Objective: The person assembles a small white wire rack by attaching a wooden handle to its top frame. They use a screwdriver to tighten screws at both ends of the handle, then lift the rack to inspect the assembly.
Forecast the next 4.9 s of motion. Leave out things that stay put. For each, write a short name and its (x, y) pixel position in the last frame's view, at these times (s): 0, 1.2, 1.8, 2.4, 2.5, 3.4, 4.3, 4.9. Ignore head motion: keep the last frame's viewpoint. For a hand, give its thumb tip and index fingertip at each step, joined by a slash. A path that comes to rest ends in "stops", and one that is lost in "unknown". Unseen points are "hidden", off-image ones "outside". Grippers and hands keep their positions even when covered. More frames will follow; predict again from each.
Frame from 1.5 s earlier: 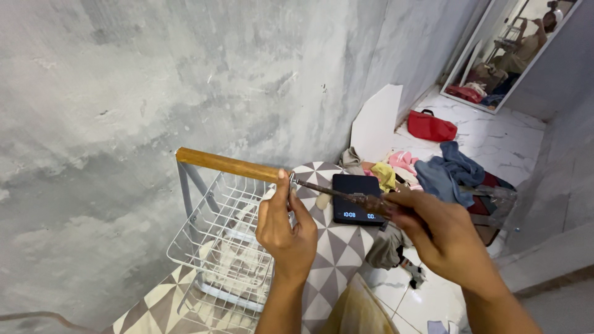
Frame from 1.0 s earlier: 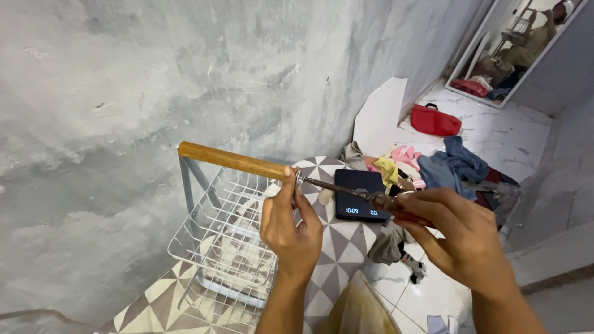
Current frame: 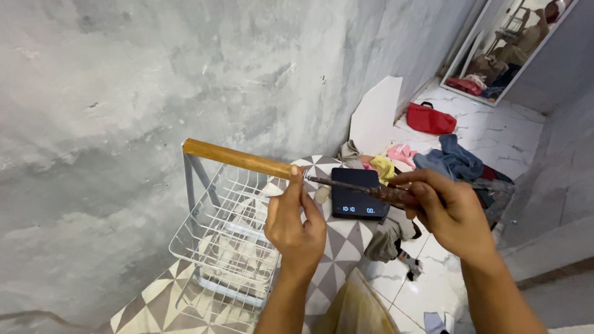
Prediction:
red-handled screwdriver: (377, 192) (373, 202) (376, 200) (379, 194) (377, 196) (374, 206) stops
right hand: (413, 187)/(394, 181) (390, 233)/(404, 193) (399, 226)/(401, 194) (414, 197)/(401, 185) (404, 214)/(407, 191) (404, 236)/(412, 217) (410, 221)/(409, 205) (395, 227)/(405, 202)

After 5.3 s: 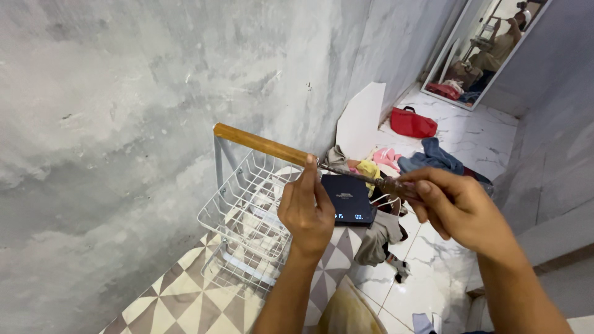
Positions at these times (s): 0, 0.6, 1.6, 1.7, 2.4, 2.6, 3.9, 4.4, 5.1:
red-handled screwdriver: (386, 185) (383, 190) (383, 188) (385, 188) (387, 177) (389, 183) (387, 186) (385, 180) (365, 219)
left hand: (314, 174)/(308, 156) (311, 176)/(307, 155) (314, 176)/(311, 155) (313, 176)/(310, 157) (314, 174)/(308, 156) (314, 174)/(309, 157) (314, 174)/(308, 150) (316, 173)/(307, 148) (304, 212)/(298, 202)
right hand: (414, 182)/(395, 180) (409, 201)/(405, 193) (414, 182)/(397, 196) (414, 186)/(394, 188) (416, 171)/(403, 176) (414, 205)/(415, 171) (409, 200)/(406, 181) (411, 183)/(400, 191) (382, 235)/(380, 219)

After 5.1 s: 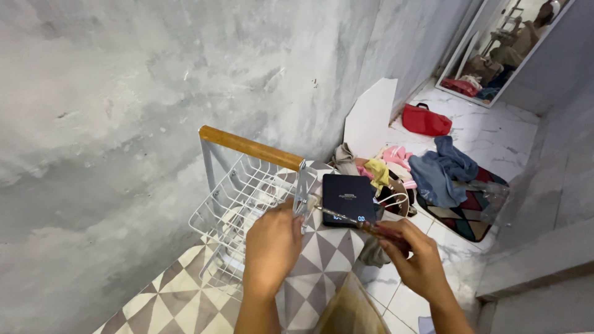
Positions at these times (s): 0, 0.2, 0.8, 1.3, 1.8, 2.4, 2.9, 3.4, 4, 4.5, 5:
white wire rack with wooden handle: (247, 210) (248, 210) (248, 210) (257, 209) (258, 210) (258, 207) (259, 208) (258, 208) (256, 209) stops
red-handled screwdriver: (365, 225) (364, 225) (358, 227) (364, 217) (366, 213) (366, 216) (367, 217) (364, 219) (364, 208) (362, 223) (335, 255)
left hand: (300, 216)/(295, 206) (301, 218)/(297, 215) (301, 218)/(297, 216) (303, 216)/(305, 208) (304, 215)/(306, 195) (304, 214)/(307, 196) (303, 219)/(309, 195) (301, 215)/(306, 195) (304, 221)/(306, 195) (309, 215)/(301, 191) (285, 225)/(269, 197)
right hand: (381, 243)/(380, 226) (378, 241)/(378, 223) (374, 245)/(373, 227) (381, 237)/(390, 213) (395, 214)/(387, 203) (386, 232)/(392, 213) (389, 220)/(383, 216) (377, 238)/(380, 222) (384, 206)/(383, 217) (386, 221)/(379, 231) (347, 268)/(348, 257)

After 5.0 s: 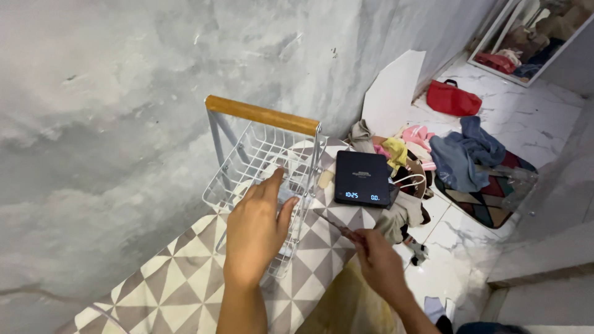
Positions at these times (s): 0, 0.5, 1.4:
red-handled screwdriver: (345, 232) (319, 232) hidden
left hand: (295, 198)/(279, 169) (279, 191)/(254, 160) (226, 170)/(244, 159)
right hand: (357, 246)/(359, 235) (325, 244)/(329, 222) (307, 206)/(309, 187)

